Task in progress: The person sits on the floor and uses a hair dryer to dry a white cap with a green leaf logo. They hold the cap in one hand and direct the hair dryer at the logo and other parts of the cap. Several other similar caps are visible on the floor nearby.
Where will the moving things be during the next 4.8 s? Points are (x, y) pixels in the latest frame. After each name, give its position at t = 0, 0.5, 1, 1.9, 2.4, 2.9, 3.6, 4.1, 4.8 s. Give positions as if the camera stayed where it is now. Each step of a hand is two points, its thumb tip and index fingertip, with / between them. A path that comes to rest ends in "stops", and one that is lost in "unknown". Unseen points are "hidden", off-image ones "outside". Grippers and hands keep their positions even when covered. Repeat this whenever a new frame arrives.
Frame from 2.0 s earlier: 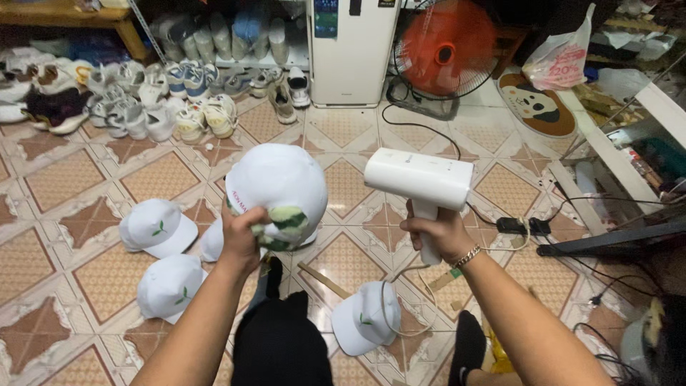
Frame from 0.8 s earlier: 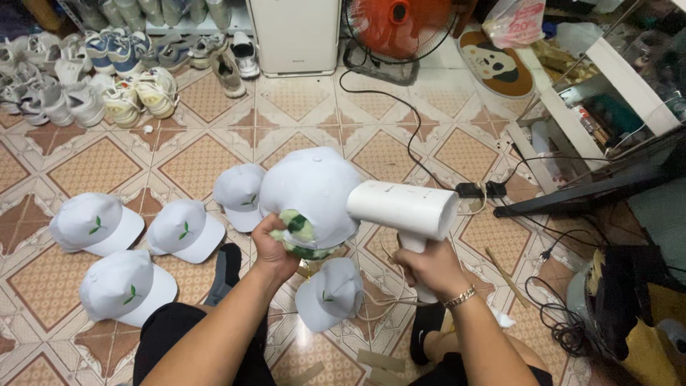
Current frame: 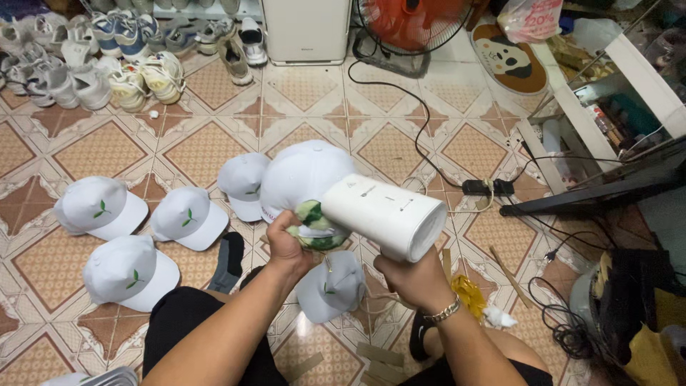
white cap with green leaf logo: (307, 182) (299, 173) (295, 172) (307, 173) (307, 183) (351, 221) (324, 214) (340, 198) (344, 197)
white handheld hair dryer: (386, 219) (381, 230) (376, 231) (377, 236) (401, 225) (527, 194) (427, 208) (428, 230) (481, 208)
bundle of colorful cloth stuffing: (315, 223) (302, 217) (300, 218) (290, 215) (271, 232) (293, 245) hidden hidden hidden
left hand: (297, 219)/(308, 208) (286, 211)/(298, 200) (283, 210)/(290, 195) (276, 204)/(297, 190) (263, 208)/(292, 187) (288, 223)/(313, 214) (265, 187)/(315, 184) (305, 210)/(331, 192) (300, 212)/(324, 203)
right hand: (379, 264)/(384, 254) (377, 269)/(379, 245) (373, 269)/(374, 248) (378, 274)/(382, 255) (389, 267)/(398, 257) (476, 214)/(478, 220) (387, 242)/(399, 227) (389, 235)/(378, 229) (430, 217)/(431, 207)

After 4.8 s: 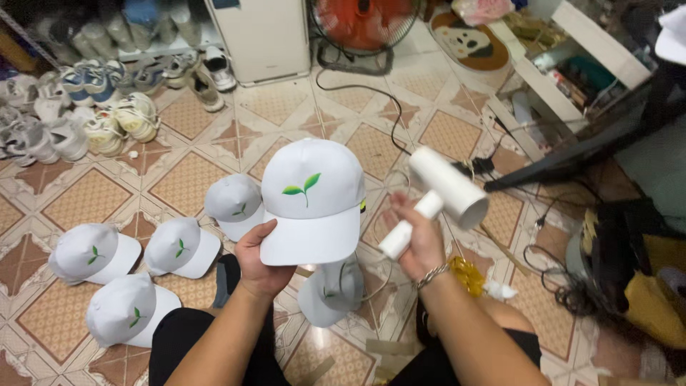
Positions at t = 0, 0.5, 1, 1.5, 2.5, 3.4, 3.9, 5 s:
white cap with green leaf logo: (312, 200) (325, 210) (295, 201) (305, 216) (304, 220) (301, 217) (291, 223) (237, 222)
white handheld hair dryer: (445, 190) (416, 172) (399, 201) (386, 217) (392, 205) (387, 212) (391, 215) (373, 233)
left hand: (270, 221)/(293, 209) (261, 226)/(308, 207) (253, 230)/(275, 204) (267, 243)/(293, 217) (269, 248)/(294, 226) (269, 249)/(291, 224) (254, 256)/(280, 229) (216, 246)/(220, 228)
right hand: (397, 207)/(399, 196) (378, 213)/(387, 200) (395, 248)/(397, 230) (396, 256)/(397, 226) (396, 254)/(396, 237) (392, 257)/(393, 235) (387, 262)/(387, 242) (382, 244)/(387, 240)

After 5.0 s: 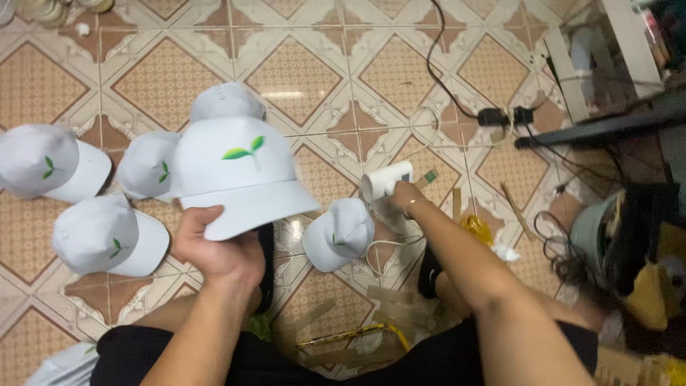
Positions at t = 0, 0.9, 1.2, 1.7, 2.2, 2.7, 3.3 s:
white cap with green leaf logo: (240, 174) (311, 174) (346, 218) (357, 282) (410, 331) (399, 350) (390, 344)
white handheld hair dryer: (386, 181) hidden hidden hidden hidden hidden (395, 299)
bundle of colorful cloth stuffing: hidden (255, 182) (286, 234) (316, 312) outside outside outside
left hand: (211, 207)/(216, 176) (296, 198)/(306, 178) (313, 249)/(305, 195) (353, 329)/(354, 318) outside outside outside/(360, 368)
right hand: (393, 196)/(399, 190) (365, 266)/(385, 220) (418, 292)/(407, 274) (417, 317)/(426, 302) (438, 346)/(448, 320) outside outside/(470, 369)

